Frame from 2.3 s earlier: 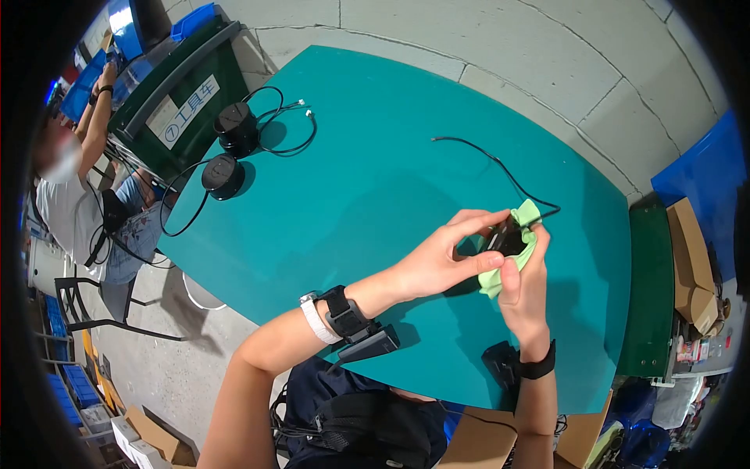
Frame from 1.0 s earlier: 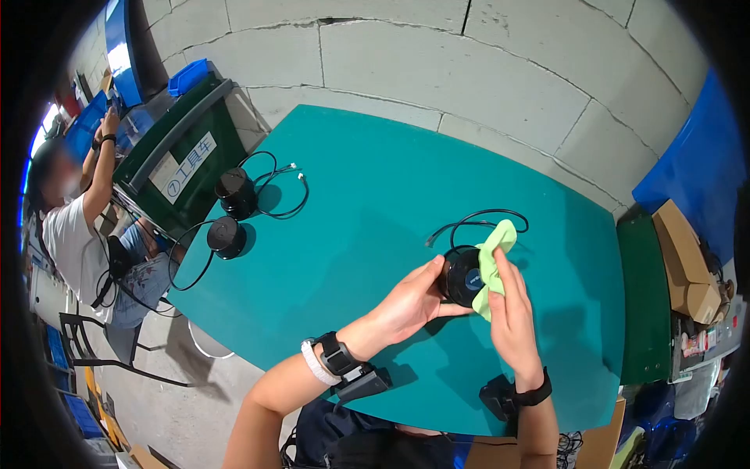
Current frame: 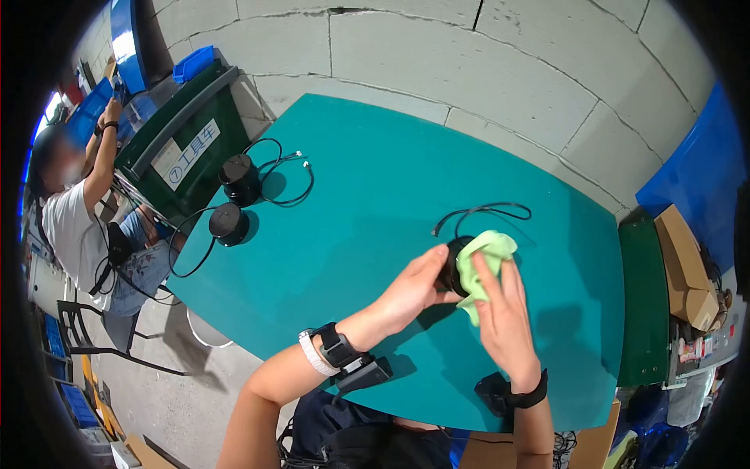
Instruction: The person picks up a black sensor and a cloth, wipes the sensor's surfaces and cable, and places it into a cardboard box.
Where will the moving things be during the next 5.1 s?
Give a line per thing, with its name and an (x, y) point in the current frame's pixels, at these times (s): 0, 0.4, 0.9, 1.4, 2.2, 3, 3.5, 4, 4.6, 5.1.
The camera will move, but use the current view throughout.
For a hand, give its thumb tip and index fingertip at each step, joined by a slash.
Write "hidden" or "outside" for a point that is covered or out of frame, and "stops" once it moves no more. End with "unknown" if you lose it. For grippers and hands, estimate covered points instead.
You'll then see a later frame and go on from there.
black round sensor with blue logo and cable: (458, 265) (466, 276) (466, 289) (469, 276) (466, 277) (465, 283) (463, 279) (470, 299) (464, 316) (465, 314)
light green cloth: (483, 265) (498, 262) (485, 275) (497, 285) (485, 287) (486, 289) (486, 297) (511, 276) (489, 278) (496, 282)
left hand: (441, 247)/(469, 258) (447, 252)/(475, 265) (458, 265)/(481, 275) (449, 251)/(468, 254) (459, 265)/(472, 260) (453, 263)/(476, 256) (465, 269)/(462, 251) (481, 299)/(475, 260) (486, 321)/(471, 261) (486, 313)/(478, 297)
right hand: (479, 298)/(477, 255) (490, 293)/(493, 252) (475, 294)/(491, 262) (481, 288)/(493, 252) (497, 288)/(484, 263) (499, 293)/(480, 274) (504, 285)/(480, 286) (541, 267)/(510, 254) (487, 287)/(482, 276) (494, 280)/(485, 270)

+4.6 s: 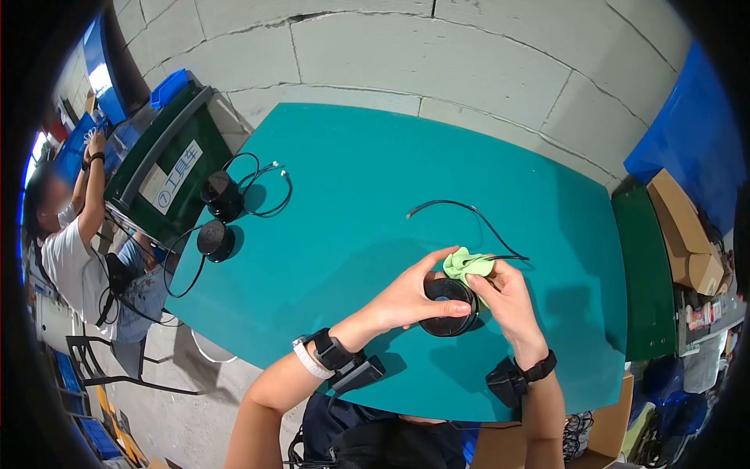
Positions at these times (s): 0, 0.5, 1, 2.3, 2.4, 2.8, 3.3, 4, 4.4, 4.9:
black round sensor with blue logo and cable: (449, 307) (448, 304) (402, 266) (431, 288) (429, 292) (419, 272) (389, 233) (458, 264) (470, 265) (472, 267)
light green cloth: (468, 266) (476, 269) (579, 240) (556, 250) (568, 250) (567, 261) (582, 251) (529, 253) stops
left hand: (470, 310)/(452, 250) (469, 302)/(462, 286) (367, 225)/(423, 246) (451, 285)/(442, 272) (453, 287)/(441, 276) (439, 255)/(429, 258) (380, 208)/(393, 214) (440, 259)/(440, 240) (440, 263)/(438, 256) (440, 267)/(437, 259)
right hand: (470, 275)/(464, 264) (476, 267)/(466, 257) (583, 244)/(577, 229) (572, 237)/(556, 229) (579, 240)/(563, 232) (591, 242)/(577, 235) (597, 243)/(587, 233) (475, 276)/(463, 258) (509, 262)/(471, 267) (513, 259)/(472, 278)

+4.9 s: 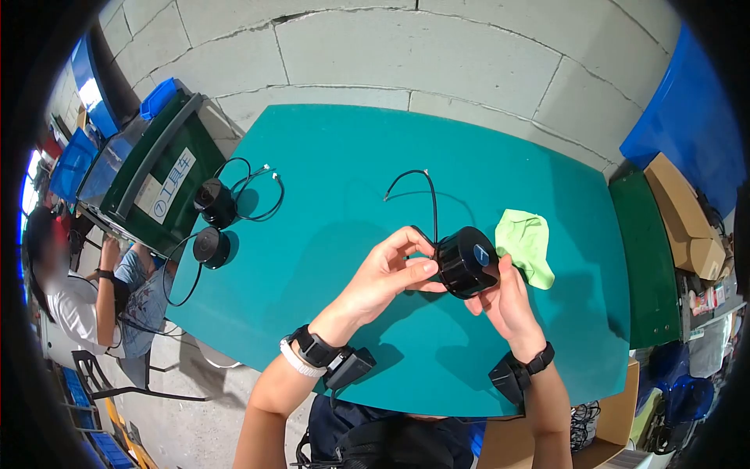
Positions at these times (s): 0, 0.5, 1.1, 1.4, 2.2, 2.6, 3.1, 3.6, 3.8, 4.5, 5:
black round sensor with blue logo and cable: (466, 261) (464, 260) (459, 261) (457, 260) (457, 259) (453, 260) (456, 253) (447, 253) stops
left hand: (433, 264)/(430, 255) (428, 260)/(429, 247) (425, 254)/(425, 245) (423, 254)/(423, 245) (430, 260)/(426, 246) (438, 271)/(427, 243) (439, 266)/(434, 227) (429, 254)/(430, 227) (429, 259)/(424, 224) (421, 261)/(430, 223) (427, 250)/(429, 220)
right hand: (508, 252)/(468, 273) (500, 260)/(467, 249) (490, 268)/(474, 235) (487, 268)/(472, 235) (484, 265)/(473, 239) (475, 270)/(468, 242) (465, 277)/(473, 236) (453, 289)/(456, 254) (464, 281)/(468, 240) (459, 277)/(475, 230) (452, 284)/(469, 237)

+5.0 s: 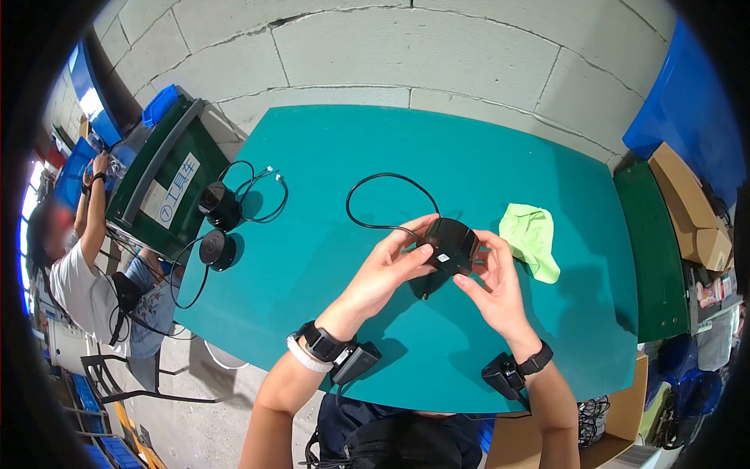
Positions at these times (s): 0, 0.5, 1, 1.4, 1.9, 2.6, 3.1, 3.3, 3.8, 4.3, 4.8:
black round sensor with blue logo and cable: (449, 246) (436, 246) (424, 242) (433, 264) (372, 231) (322, 210) (319, 210) (321, 211) (350, 217) (380, 229) (426, 254)
left hand: (429, 246)/(432, 216) (428, 245)/(424, 211) (423, 242)/(424, 206) (430, 255)/(433, 222) (351, 201)/(370, 198) (294, 188)/(311, 189) (290, 189)/(307, 189) (292, 189)/(311, 190) (321, 190)/(338, 193) (358, 202)/(373, 205) (421, 250)/(425, 220)
right hand: (456, 279)/(472, 232) (454, 285)/(460, 253) (447, 294)/(443, 264) (469, 265)/(474, 246) (572, 222)/(563, 221) (550, 224)/(534, 242) (542, 225)/(538, 231) (525, 232)/(518, 240) (479, 285)/(468, 295) (513, 256)/(506, 252) (468, 277)/(467, 272)

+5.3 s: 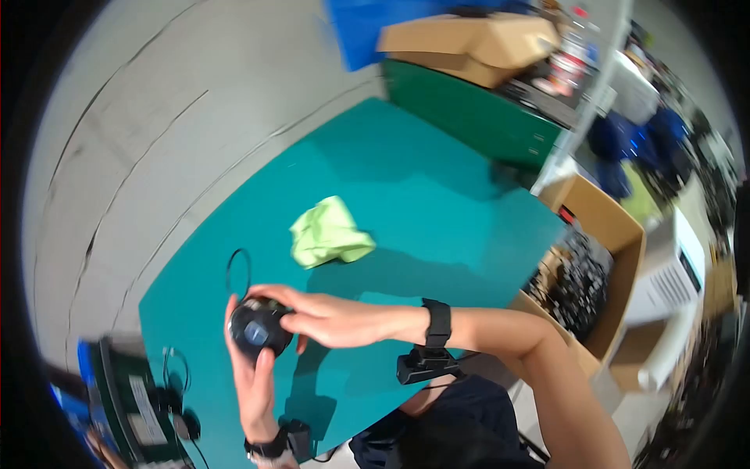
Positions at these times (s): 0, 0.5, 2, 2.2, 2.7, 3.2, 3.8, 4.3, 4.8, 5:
black round sensor with blue logo and cable: (261, 327) (611, 234) hidden hidden hidden hidden hidden hidden hidden hidden
black round sensor with plain top and cable: (187, 426) (187, 426) (187, 426) (187, 426) (187, 426) (187, 426) (187, 426) (187, 426) (183, 423) (175, 402)
left hand: (267, 349)/(236, 299) (465, 398)/(461, 339) (423, 391)/(443, 371) (433, 382)/(454, 359) (443, 380)/(465, 342) (441, 388)/(459, 349) (440, 380)/(458, 347) (258, 411)/(240, 388) (198, 423)/(172, 423) (190, 402)/(163, 391)
right hand: (282, 321)/(255, 292) (618, 236)/(612, 202) (538, 272)/(546, 270) (542, 272)/(547, 270) (599, 185)/(596, 178) (518, 103)/(521, 82) (526, 100)/(520, 83) (537, 96)/(529, 78) (393, 176)/(392, 169) (329, 253)/(321, 245)

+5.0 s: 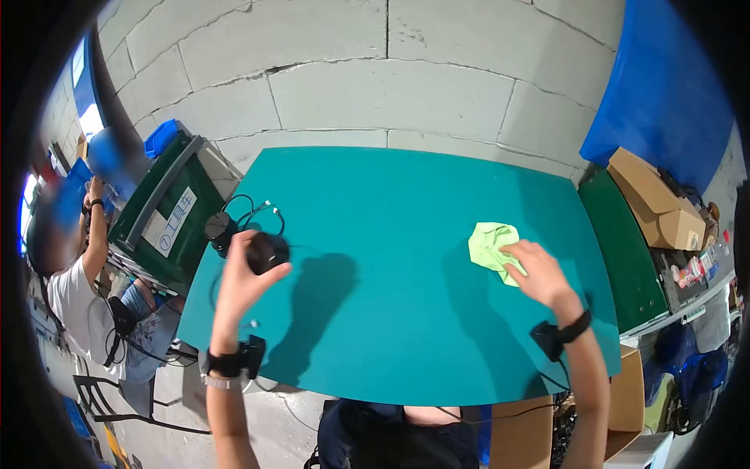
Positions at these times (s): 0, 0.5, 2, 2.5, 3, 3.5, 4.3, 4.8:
light green cloth: (495, 249) (473, 250) (443, 278) (451, 283) (471, 276) (452, 288) (444, 296) (447, 289)
black round sensor with plain top and cable: (266, 253) (423, 256) (426, 270) (430, 278) (440, 284) (426, 278) (422, 296) (420, 294)
left hand: (286, 267)/(258, 234) (412, 255)/(412, 243) (428, 286)/(422, 265) (433, 293)/(427, 273) (422, 287)/(424, 267) (429, 291)/(427, 266) (432, 311)/(439, 278) (432, 310)/(439, 278)
right hand: (511, 264)/(509, 254) (481, 230)/(471, 227) (442, 286)/(448, 249) (449, 275)/(448, 256) (480, 260)/(460, 252) (460, 275)/(450, 257) (452, 287)/(453, 280) (451, 286)/(453, 278)

